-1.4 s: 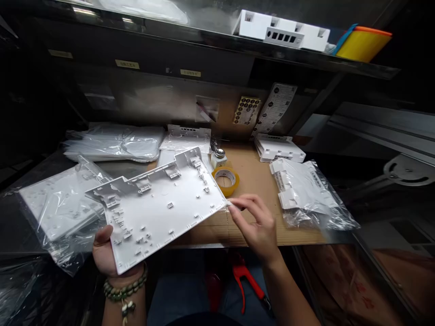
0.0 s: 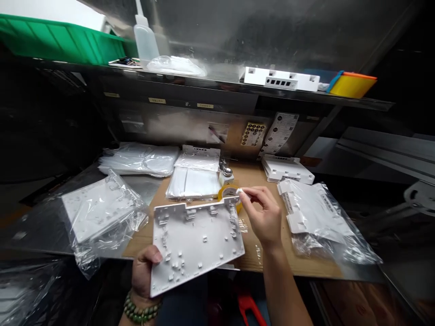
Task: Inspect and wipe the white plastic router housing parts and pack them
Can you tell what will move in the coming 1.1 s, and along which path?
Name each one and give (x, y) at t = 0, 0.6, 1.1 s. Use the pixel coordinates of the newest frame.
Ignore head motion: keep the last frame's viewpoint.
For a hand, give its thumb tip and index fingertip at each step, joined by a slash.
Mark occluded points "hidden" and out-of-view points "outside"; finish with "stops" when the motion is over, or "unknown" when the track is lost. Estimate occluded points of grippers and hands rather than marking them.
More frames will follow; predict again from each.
white plastic router housing: (197, 244) (216, 253) (210, 250)
small white wipe: (239, 191) (212, 204) (246, 185)
left hand: (162, 259)/(179, 216) (207, 262)/(211, 216) (173, 262)/(196, 219)
right hand: (242, 195)/(238, 192) (218, 209)/(212, 206) (244, 187)/(245, 187)

